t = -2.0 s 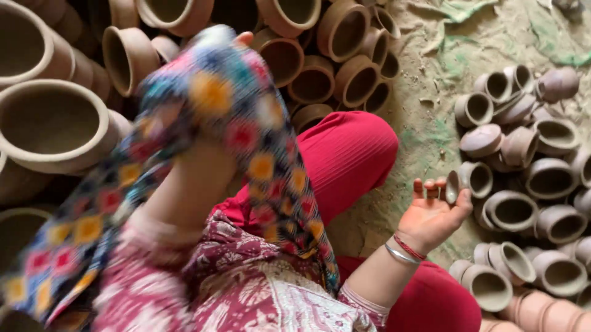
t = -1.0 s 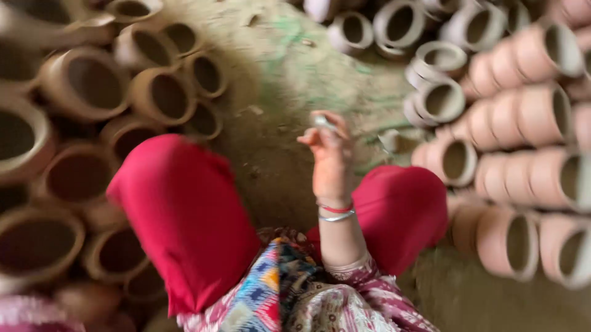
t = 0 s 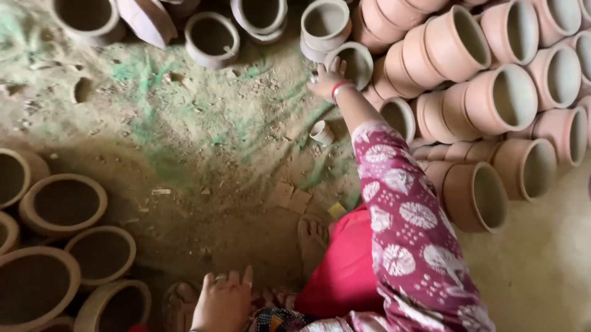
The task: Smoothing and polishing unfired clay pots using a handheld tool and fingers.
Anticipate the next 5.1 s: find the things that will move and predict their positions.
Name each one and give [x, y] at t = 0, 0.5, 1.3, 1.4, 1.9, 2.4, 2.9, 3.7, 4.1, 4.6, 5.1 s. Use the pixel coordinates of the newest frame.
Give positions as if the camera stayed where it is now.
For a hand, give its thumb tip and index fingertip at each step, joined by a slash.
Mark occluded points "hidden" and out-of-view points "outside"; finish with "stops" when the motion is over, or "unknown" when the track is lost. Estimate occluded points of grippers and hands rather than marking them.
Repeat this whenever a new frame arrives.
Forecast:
unfired clay pot: [350, 65] [350, 81] hidden hidden outside outside [190, 326] outside outside outside outside
small metal ring tool: [314, 78] [300, 102] [245, 200] [238, 248] [269, 222] [260, 220] [270, 199] [266, 210] [241, 227] [249, 207] [249, 213]
left hand: [238, 294]/[246, 268] [232, 318]/[236, 296] [190, 251]/[212, 224] [155, 236]/[187, 206] [216, 245]/[180, 222] [200, 261]/[178, 230] [199, 258]/[183, 224] [196, 256]/[180, 221] [197, 253]/[186, 222] [194, 238]/[154, 213] [187, 254]/[177, 207]
right hand: [308, 88]/[320, 65] [320, 70]/[334, 68] [237, 197]/[237, 173] [237, 226]/[224, 227] [260, 229]/[267, 195] [252, 227]/[242, 197] [276, 212]/[265, 173] [272, 218]/[251, 199] [231, 238]/[221, 215] [243, 220]/[234, 193] [250, 218]/[231, 204]

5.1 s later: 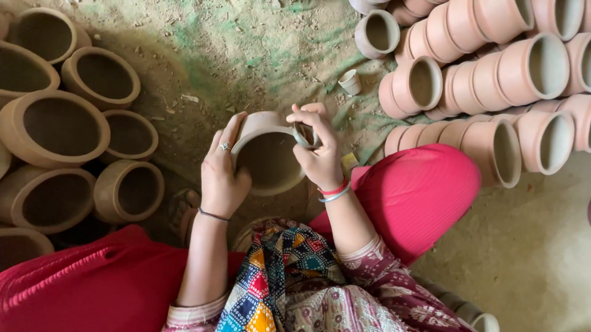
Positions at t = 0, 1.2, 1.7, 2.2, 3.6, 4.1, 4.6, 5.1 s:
unfired clay pot: [268, 154] [257, 148] [263, 163] [262, 166] [259, 167] [277, 139] [273, 140] [266, 181]
small metal ring tool: [304, 135] [302, 130] [298, 151] [296, 151] [292, 157] [325, 115] [323, 122] [276, 151]
left hand: [236, 163]/[240, 111] [234, 160]/[230, 112] [262, 155]/[262, 142] [258, 153]/[258, 142] [240, 142]/[244, 134] [249, 162]/[233, 111] [247, 163]/[229, 116] [240, 172]/[247, 132]
right hand: [301, 143]/[291, 120] [285, 128]/[291, 107] [286, 151]/[287, 133] [282, 155]/[284, 134] [282, 157]/[281, 143] [330, 123]/[320, 96] [324, 126]/[316, 110] [263, 158]/[264, 145]

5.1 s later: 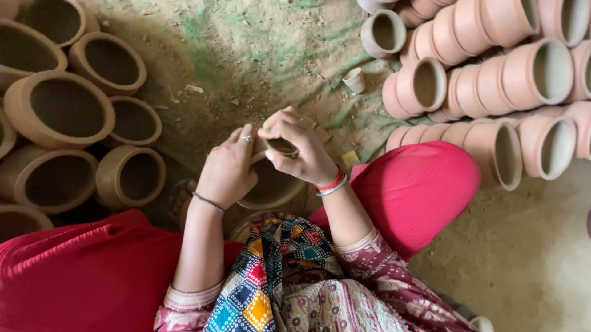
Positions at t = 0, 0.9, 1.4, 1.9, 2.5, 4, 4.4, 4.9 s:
unfired clay pot: [270, 175] [272, 141] [264, 167] [264, 166] [260, 148] [241, 145] [226, 139] [261, 140]
small metal ring tool: [282, 146] [275, 152] [271, 155] [273, 156] [275, 158] [273, 171] [257, 157] [285, 148]
left hand: [245, 166]/[253, 127] [233, 140]/[250, 151] [248, 142]/[244, 174] [215, 160]/[217, 181] [243, 137]/[246, 164] [193, 125]/[214, 160] [225, 131]/[231, 162] [216, 137]/[225, 158]
right hand: [268, 152]/[270, 140] [313, 114]/[283, 103] [267, 167]/[255, 159] [306, 130]/[272, 116] [256, 166]/[273, 127] [254, 179]/[264, 146] [237, 167]/[251, 135] [298, 125]/[274, 118]

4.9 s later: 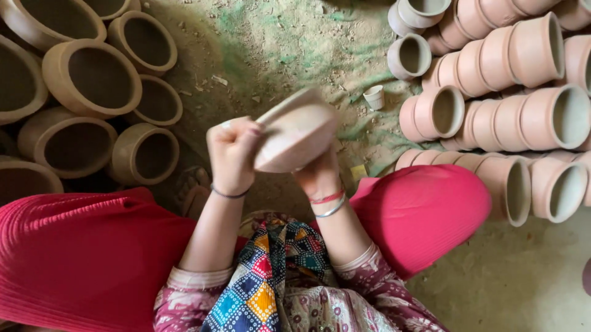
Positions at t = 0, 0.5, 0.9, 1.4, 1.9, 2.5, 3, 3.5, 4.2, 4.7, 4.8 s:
unfired clay pot: [292, 132] [300, 144] [309, 149] [292, 134] [273, 124] [269, 127] [290, 126] [291, 147] [285, 146] stops
small metal ring tool: [321, 142] [349, 138] [356, 116] [316, 146] [305, 166] [297, 153] [350, 101] [350, 106] [349, 140] [333, 150] [325, 150]
left hand: [253, 121]/[257, 142] [305, 139]/[284, 152] [301, 146]/[284, 156] [281, 126]/[275, 155] [230, 105]/[237, 142] [224, 103]/[234, 133] [248, 106]/[268, 108] [244, 132]/[273, 110] [217, 156]/[265, 131] [241, 154]/[280, 128] [260, 164]/[283, 130]
right hand: [328, 124]/[305, 114] [347, 149]/[363, 109] [366, 127]/[357, 95] [295, 152]/[315, 123] [288, 175]/[304, 154] [275, 163]/[297, 128] [358, 104]/[349, 76] [358, 119]/[343, 80] [346, 152]/[336, 109] [325, 159]/[315, 128] [315, 160]/[306, 128]

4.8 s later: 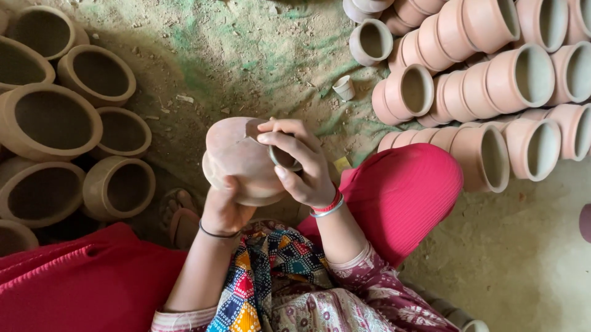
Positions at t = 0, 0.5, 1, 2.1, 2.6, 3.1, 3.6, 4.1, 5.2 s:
unfired clay pot: [248, 161] [266, 168] [252, 159] [246, 162] [253, 149] [238, 154] [245, 159] [239, 150] [237, 159]
small metal ring tool: [285, 156] [278, 136] [296, 138] [278, 144] [298, 124] [283, 167] [277, 152] [296, 152] [295, 142]
left hand: [225, 180]/[249, 140] [294, 208]/[296, 190] [215, 179]/[242, 132] [270, 200]/[275, 185] [251, 180]/[255, 136] [266, 200]/[271, 162] [267, 206]/[278, 181] [246, 202]/[250, 151] [204, 192]/[234, 145]
right hand: [277, 168]/[263, 137] [282, 137]/[266, 121] [302, 147]/[282, 112] [280, 144]/[261, 127] [301, 132]/[292, 92] [274, 172]/[272, 136] [274, 152]/[267, 129] [292, 166]/[284, 127] [300, 150]/[282, 112]

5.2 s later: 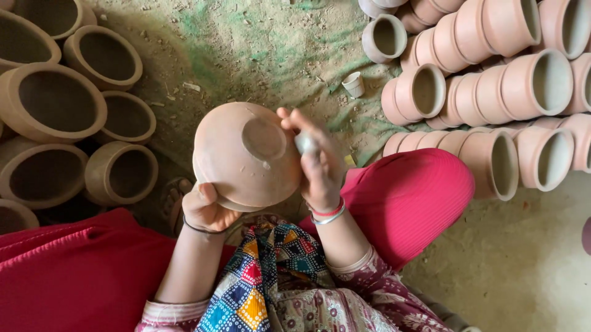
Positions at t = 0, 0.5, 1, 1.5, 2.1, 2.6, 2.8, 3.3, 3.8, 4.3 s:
unfired clay pot: [248, 157] [245, 158] [268, 158] [258, 160] [270, 172] [251, 159] [249, 163] [256, 151] [254, 159] [247, 148]
small metal ring tool: [307, 144] [293, 154] [317, 108] [313, 167] [281, 148] [301, 169] [291, 179] [306, 131] [289, 175] [308, 170]
left hand: [213, 189]/[243, 142] [277, 201]/[272, 156] [296, 201]/[294, 162] [255, 201]/[259, 138] [290, 213]/[302, 177] [246, 208]/[250, 153] [265, 211]/[266, 142] [260, 194]/[260, 134] [261, 212]/[273, 151] [234, 205]/[242, 143]
right hand: [312, 152]/[296, 112] [293, 161]/[274, 121] [325, 107]/[313, 84] [305, 176]/[302, 146] [278, 151]/[272, 125] [296, 179]/[287, 147] [288, 186]/[275, 164] [311, 139]/[298, 110] [278, 192]/[274, 158] [302, 179]/[297, 143]

